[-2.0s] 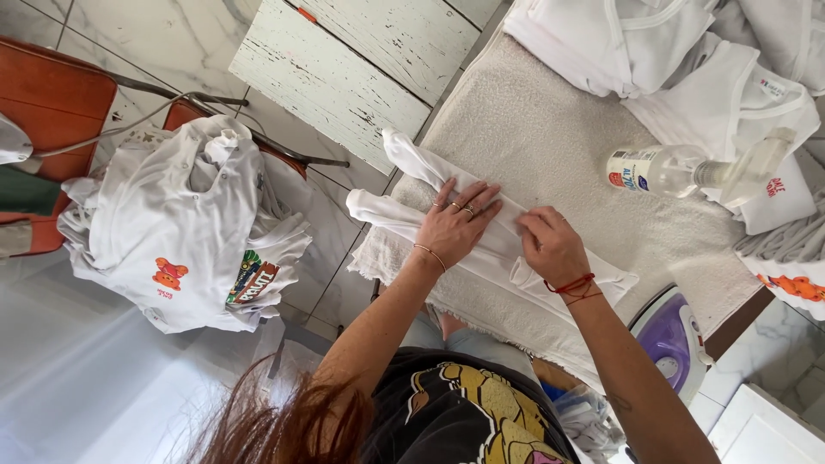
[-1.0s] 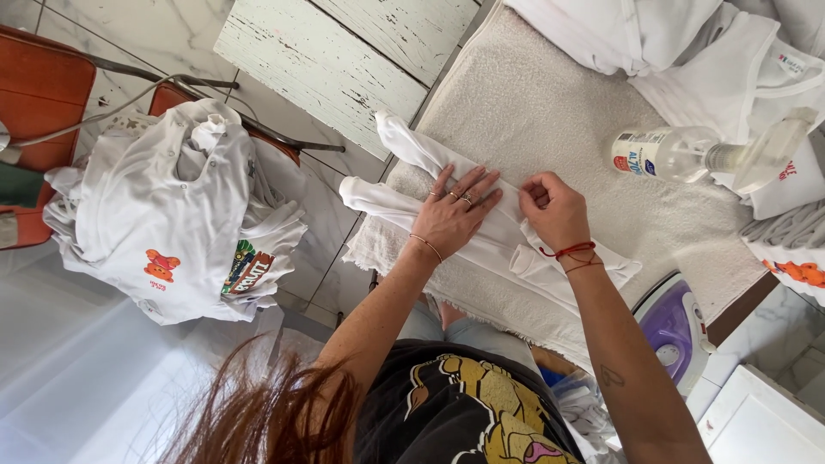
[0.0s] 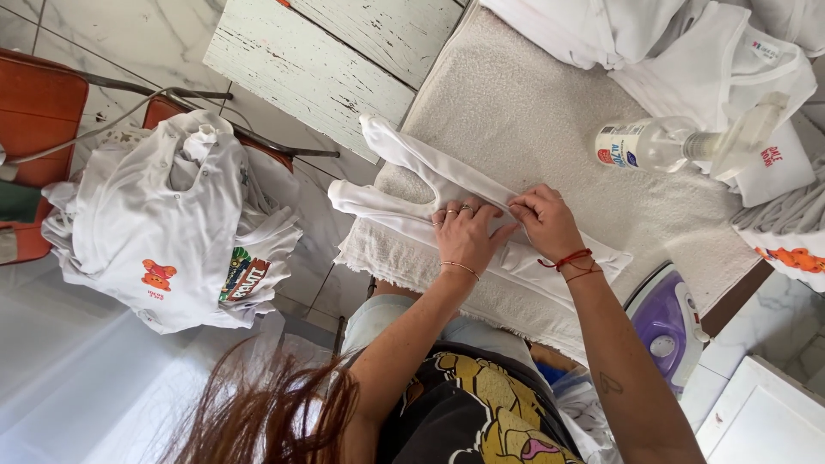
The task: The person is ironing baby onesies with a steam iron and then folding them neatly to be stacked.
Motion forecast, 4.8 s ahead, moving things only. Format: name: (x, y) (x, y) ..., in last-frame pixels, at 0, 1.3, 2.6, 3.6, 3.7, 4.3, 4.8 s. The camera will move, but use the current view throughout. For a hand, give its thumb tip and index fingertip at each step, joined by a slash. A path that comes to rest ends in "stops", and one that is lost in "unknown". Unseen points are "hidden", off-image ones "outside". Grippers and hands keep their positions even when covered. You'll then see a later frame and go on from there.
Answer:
white bear onesie with blue lettering: (490, 229) (490, 230) (441, 230) (449, 226) (442, 223) (447, 241) (521, 240)
left hand: (513, 229)/(495, 220) (485, 231)/(494, 199) (353, 200)/(344, 204) (341, 202)/(337, 198) (339, 198)/(337, 199) (380, 206)/(354, 193) (518, 266)/(522, 270)
right hand: (510, 207)/(510, 206) (497, 193)/(506, 192) (355, 146)/(362, 107) (346, 202)/(355, 197) (342, 165)/(353, 165) (386, 155)/(380, 145) (559, 247)/(551, 248)

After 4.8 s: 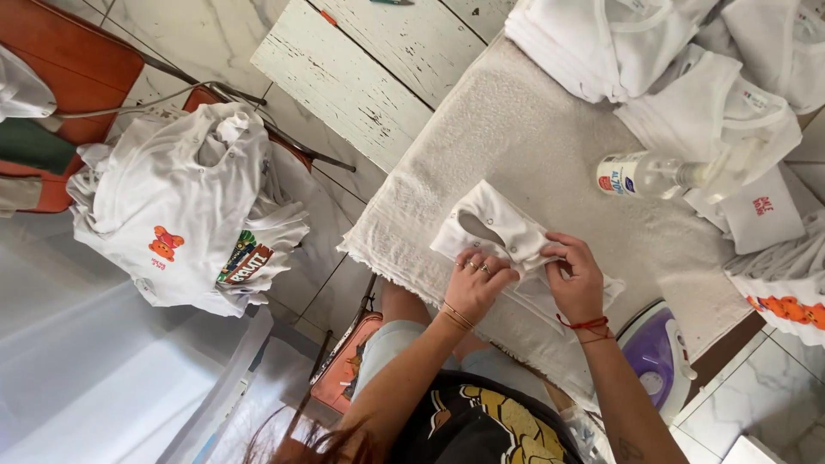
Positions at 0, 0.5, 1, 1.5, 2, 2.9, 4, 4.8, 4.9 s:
white bear onesie with blue lettering: (516, 245) (735, 284) (812, 341) outside outside outside outside hidden hidden
left hand: (511, 269)/(514, 275) (479, 217)/(466, 201) (601, 335)/(611, 305) (590, 307)/(571, 277) (564, 313)/(579, 313) (662, 294)/(616, 269) outside (469, 307)/(477, 295) (400, 281)/(405, 268)
right hand: (551, 256)/(543, 255) (512, 261)/(532, 232) (648, 313)/(628, 293) (656, 313)/(635, 309) (618, 306)/(613, 301) (668, 295)/(656, 297) outside unknown

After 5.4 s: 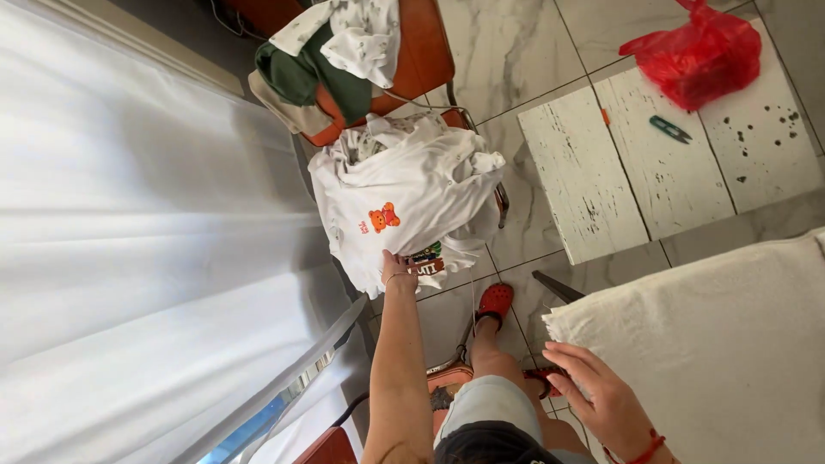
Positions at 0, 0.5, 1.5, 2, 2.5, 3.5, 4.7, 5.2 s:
white bear onesie with red lettering: (393, 193) (398, 199) outside outside (707, 409) (675, 400) (694, 418) (706, 420)
left hand: (389, 250)/(397, 257) (386, 258)/(380, 247) outside outside (630, 358)/(601, 334) (742, 338)/(743, 305) outside outside
right hand: (554, 380)/(546, 355) (550, 361)/(540, 343) outside outside outside outside outside outside

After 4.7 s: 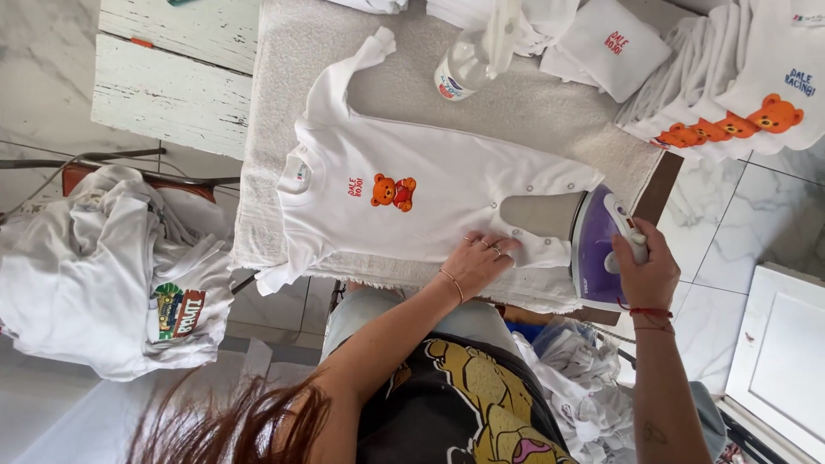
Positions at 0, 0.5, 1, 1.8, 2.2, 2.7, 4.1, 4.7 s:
purple and white steam iron: (608, 247) (544, 264) (448, 260) (329, 234) (449, 227) (459, 227) (417, 211) (475, 183)
left hand: (497, 265)/(513, 261) (421, 265)/(429, 261) (292, 230)/(273, 203) (278, 225)/(272, 237) (285, 224)/(279, 235) (289, 222)/(283, 232) (326, 116)/(306, 112) (327, 114)/(305, 113)
right hand: (617, 240)/(634, 221) (543, 277)/(556, 242) (444, 276)/(433, 248) (324, 249)/(316, 212) (447, 195)/(477, 186) (465, 202)/(491, 198) (402, 194)/(430, 177) (478, 168)/(507, 151)

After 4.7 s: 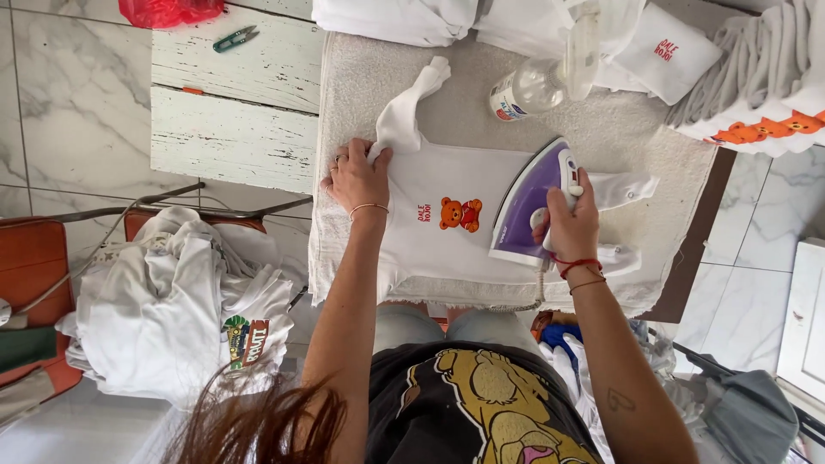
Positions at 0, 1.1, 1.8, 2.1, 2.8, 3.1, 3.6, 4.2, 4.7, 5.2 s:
white bear onesie with red lettering: (470, 214) (465, 219) (476, 220) (482, 218) (482, 218) (488, 216) (491, 218) (485, 217) (494, 223) (484, 225)
purple and white steam iron: (541, 206) (533, 242) (606, 304) (680, 340) (714, 212) (721, 211) (721, 211) (721, 211) (730, 234) (595, 186)
left hand: (389, 153)/(369, 154) (364, 228)/(349, 219) (424, 233)/(434, 226) (467, 241)/(476, 237) (620, 259)/(645, 245) (577, 196)/(585, 181) (606, 213)/(621, 186) (611, 225)/(643, 187) (563, 229)/(580, 215) (451, 228)/(430, 206)
right hand: (550, 195)/(573, 174) (517, 236)/(537, 211) (609, 307)/(612, 272) (689, 336)/(697, 306) (726, 195)/(725, 179) (672, 189)/(676, 184) (655, 206)/(658, 188) (712, 210)/(720, 186) (726, 231)/(751, 201) (589, 200)/(577, 173)

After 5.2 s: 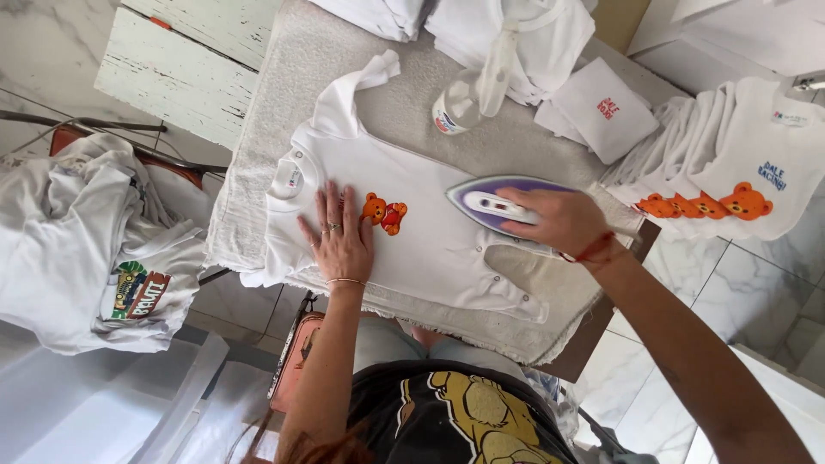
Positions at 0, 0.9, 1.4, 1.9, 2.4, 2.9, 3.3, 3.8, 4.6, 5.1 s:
white bear onesie with red lettering: (402, 222) (386, 215) (390, 217) (393, 251) (459, 229) (404, 238) (403, 239) (404, 233) (415, 235) (398, 230)
purple and white steam iron: (513, 209) (349, 159) (593, 292) (596, 301) (596, 301) (596, 301) (596, 301) (596, 301) (596, 301) (594, 293)
left hand: (367, 215)/(349, 186) (281, 149)/(278, 131) (345, 145)/(346, 144) (329, 244)/(347, 213) (194, 267)/(186, 264) (273, 284)/(269, 296) (306, 168)/(290, 151) (312, 142)/(295, 136) (407, 218)/(414, 204) (456, 306)/(468, 265)
right hand: (505, 222)/(498, 190) (349, 174)/(342, 136) (605, 275)/(616, 267) (492, 220)/(484, 193) (692, 334)/(669, 316) (517, 331)/(504, 328) (470, 293)/(468, 289) (545, 221)/(550, 214) (509, 239)/(517, 231) (622, 287)/(637, 287)

